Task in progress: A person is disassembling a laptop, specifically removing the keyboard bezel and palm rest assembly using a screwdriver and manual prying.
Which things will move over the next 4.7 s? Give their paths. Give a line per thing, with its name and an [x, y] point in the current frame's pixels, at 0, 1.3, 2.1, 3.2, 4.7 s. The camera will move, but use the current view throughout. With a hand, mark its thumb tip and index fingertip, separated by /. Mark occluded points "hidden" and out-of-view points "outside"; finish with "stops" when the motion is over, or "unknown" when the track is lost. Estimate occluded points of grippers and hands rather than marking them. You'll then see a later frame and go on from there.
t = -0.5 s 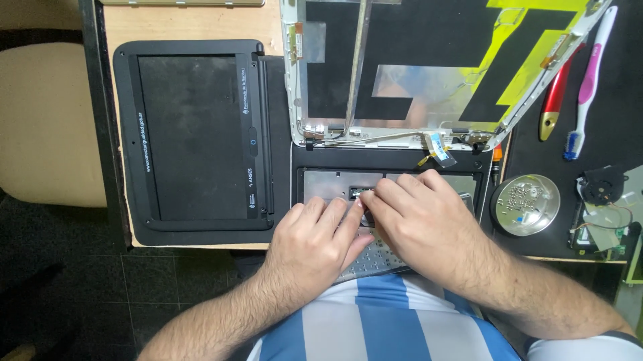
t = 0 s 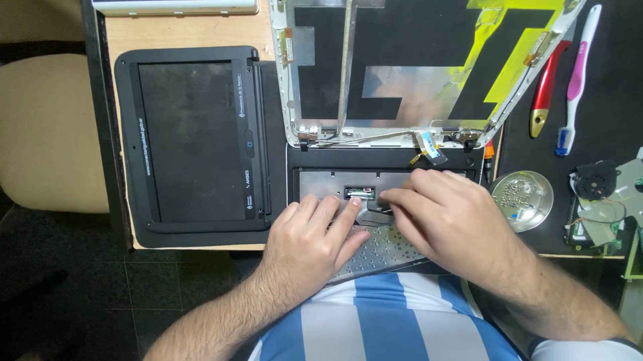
black laptop keyboard: [374, 249] [393, 218] [385, 199] [378, 197] [385, 196]
left hand: [368, 230]/[356, 203] [326, 223]/[339, 207] [330, 219]/[328, 184] [350, 226]/[330, 190] [359, 270]/[328, 195]
right hand: [394, 207]/[388, 195] [464, 221]/[458, 205] [446, 236]/[451, 201] [408, 231]/[430, 232] [402, 270]/[445, 203]

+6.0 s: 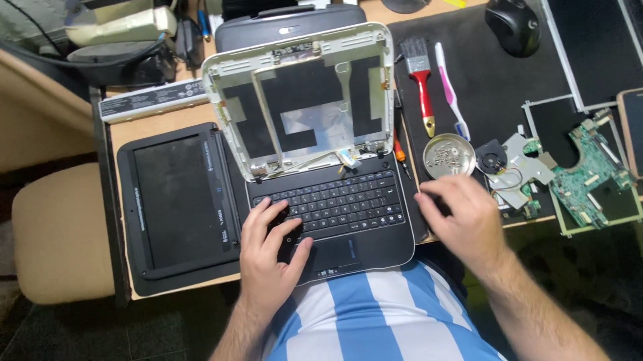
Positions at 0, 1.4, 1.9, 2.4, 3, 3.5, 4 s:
black laptop keyboard: [331, 207] [325, 262] [337, 288] [345, 283] [340, 276] [338, 279] [325, 280]
open netbook with screenless white lid: [320, 167] [315, 220] [327, 245] [332, 240] [330, 229] [327, 233] [317, 234]
left hand: [307, 236]/[297, 221] [222, 198]/[240, 186] [248, 223]/[263, 217] [265, 226]/[262, 194] [257, 220]/[249, 189] [257, 219]/[245, 185] [253, 206]/[251, 191]
right hand: [417, 198]/[421, 188] [409, 301]/[403, 286] [458, 352]/[403, 311] [441, 209]/[412, 175] [425, 213]/[408, 179] [405, 218]/[411, 169] [581, 59]/[639, 2]

